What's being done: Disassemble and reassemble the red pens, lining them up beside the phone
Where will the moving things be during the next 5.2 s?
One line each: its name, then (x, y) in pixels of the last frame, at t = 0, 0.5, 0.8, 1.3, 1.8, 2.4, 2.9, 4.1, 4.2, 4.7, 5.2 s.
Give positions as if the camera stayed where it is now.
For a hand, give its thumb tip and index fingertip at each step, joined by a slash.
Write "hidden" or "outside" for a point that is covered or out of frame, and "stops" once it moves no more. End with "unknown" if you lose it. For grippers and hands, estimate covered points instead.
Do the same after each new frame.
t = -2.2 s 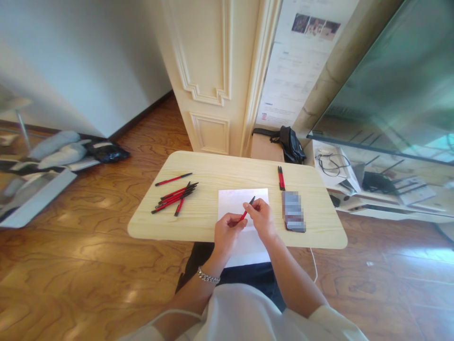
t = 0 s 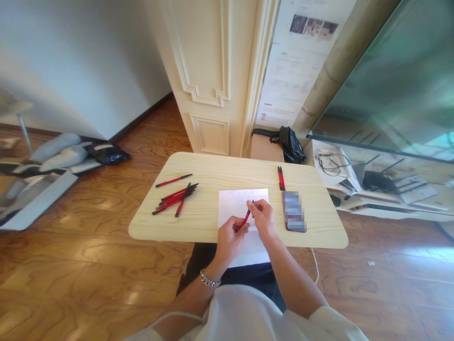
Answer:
red pen with black grip: (246, 217) (241, 210) (265, 206) (274, 207) (281, 201) (275, 194) (274, 195) (278, 199) (279, 197) (259, 201) (271, 202)
left hand: (249, 224)/(247, 223) (244, 212)/(246, 212) (250, 223)/(248, 217) (245, 219)/(244, 215) (253, 207)/(257, 200) (253, 207)/(255, 199) (253, 207)/(255, 199) (251, 207)/(254, 202) (252, 208)/(253, 204) (255, 202)/(259, 200) (269, 201)/(271, 199)
right hand: (252, 202)/(253, 207) (253, 216)/(252, 212) (283, 194)/(277, 196) (289, 190)/(281, 196) (293, 185)/(283, 191) (266, 190)/(264, 191) (262, 193)/(260, 194) (294, 185)/(282, 195) (294, 185)/(283, 189) (278, 205)/(275, 204) (277, 207)/(274, 205)

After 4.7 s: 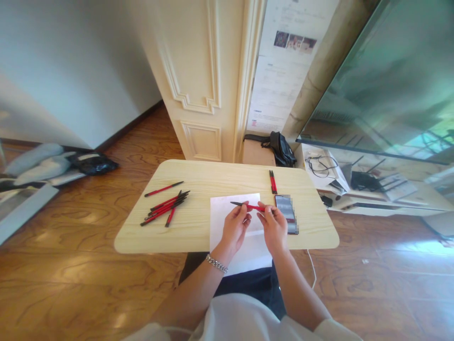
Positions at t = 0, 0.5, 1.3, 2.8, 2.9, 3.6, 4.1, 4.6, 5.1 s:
red pen with black grip: (251, 207) (264, 206) (277, 182) stops
red pen barrel: (163, 189) (163, 189) (163, 189) (163, 189) (163, 189) (183, 187) (236, 218) stops
left hand: (247, 208)/(251, 205) (261, 205)/(263, 204) (251, 217)/(250, 212) (175, 213)/(176, 211) (161, 206)/(163, 205) (184, 194)/(184, 194) (238, 225)/(238, 225) (231, 225)/(233, 224) (229, 223)/(230, 221)
right hand: (269, 210)/(267, 209) (269, 211)/(267, 209) (278, 184)/(280, 186) (268, 193)/(267, 191) (263, 200)/(262, 197) (265, 212)/(262, 209) (262, 220)/(258, 218) (251, 228)/(248, 221) (249, 214)/(248, 214)

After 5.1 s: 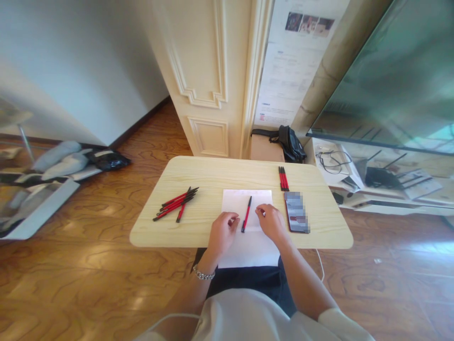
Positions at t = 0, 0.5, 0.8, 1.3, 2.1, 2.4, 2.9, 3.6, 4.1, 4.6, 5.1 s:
red pen barrel: (247, 215) (245, 217) (248, 217) (250, 218) (249, 229) (249, 229) (248, 229) (247, 228) (244, 237) (236, 235) (243, 237)
black pen grip tip: hidden hidden hidden hidden (252, 209) (251, 209) (250, 209) (250, 208) (256, 194) (242, 206) (243, 210)
thin pen ink refill: hidden hidden hidden hidden hidden hidden hidden hidden (248, 214) (238, 213) (246, 216)
left hand: (238, 220)/(239, 218) (238, 221)/(238, 219) (241, 220)/(242, 217) (254, 222)/(251, 224) (250, 223)/(254, 227) (250, 223)/(254, 222) (250, 223)/(253, 221) (250, 224)/(251, 218) (248, 227)/(250, 221) (240, 225)/(242, 220) (247, 229)/(248, 223)
right hand: (258, 211)/(257, 211) (245, 203)/(253, 206) (248, 200)/(251, 209) (254, 202)/(248, 205) (255, 204)/(249, 205) (255, 204)/(249, 206) (253, 206)/(248, 206) (252, 207)/(248, 202) (258, 192)/(257, 188) (242, 207)/(243, 211) (251, 202)/(250, 207)

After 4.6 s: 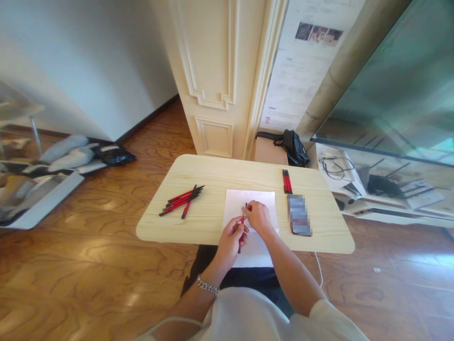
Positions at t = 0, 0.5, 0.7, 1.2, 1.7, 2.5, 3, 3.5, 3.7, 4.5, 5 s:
red pen barrel: (241, 233) (248, 235) (244, 236) (246, 235) (248, 238) (252, 237) (250, 238) (252, 228) (257, 228) (267, 210) (267, 210)
thin pen ink refill: (244, 212) (252, 216) (248, 216) (250, 217) (258, 211) stops
left hand: (245, 224)/(246, 220) (251, 228)/(252, 223) (249, 228)/(250, 223) (251, 227)/(252, 222) (252, 228)/(252, 225) (255, 223)/(252, 226) (253, 224)/(252, 222) (253, 219)/(255, 217) (258, 220)/(259, 216) (250, 233)/(252, 230) (254, 230)/(253, 226)
right hand: (246, 207)/(247, 210) (256, 202)/(254, 207) (253, 207)/(255, 213) (253, 215)/(252, 218) (258, 207)/(258, 208) (259, 218)/(251, 220) (264, 209)/(261, 203) (263, 221)/(261, 219) (259, 227)/(258, 224) (274, 210)/(273, 213) (274, 208)/(272, 207)

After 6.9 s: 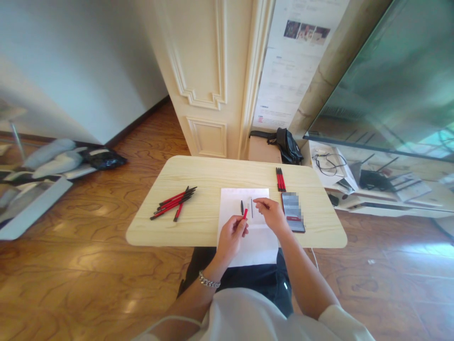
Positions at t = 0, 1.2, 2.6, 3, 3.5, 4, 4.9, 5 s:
right hand: (258, 204)/(255, 202) (252, 203)/(254, 206) stops

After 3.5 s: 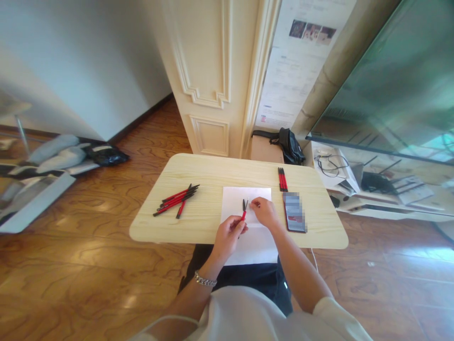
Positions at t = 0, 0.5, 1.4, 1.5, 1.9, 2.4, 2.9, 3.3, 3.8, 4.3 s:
black pen grip tip: (243, 205) (243, 205) (243, 205) (243, 205) (244, 206) (257, 191) (256, 195) (257, 197) (257, 197) (256, 200)
right hand: (251, 204)/(251, 204) (255, 199)/(253, 197) (255, 199)/(255, 197) (254, 202)/(254, 201) (245, 203)/(248, 203) (263, 188)/(261, 185) (261, 190)/(259, 187) (261, 191)/(260, 188) (262, 192)/(260, 189) (259, 196)/(258, 193)

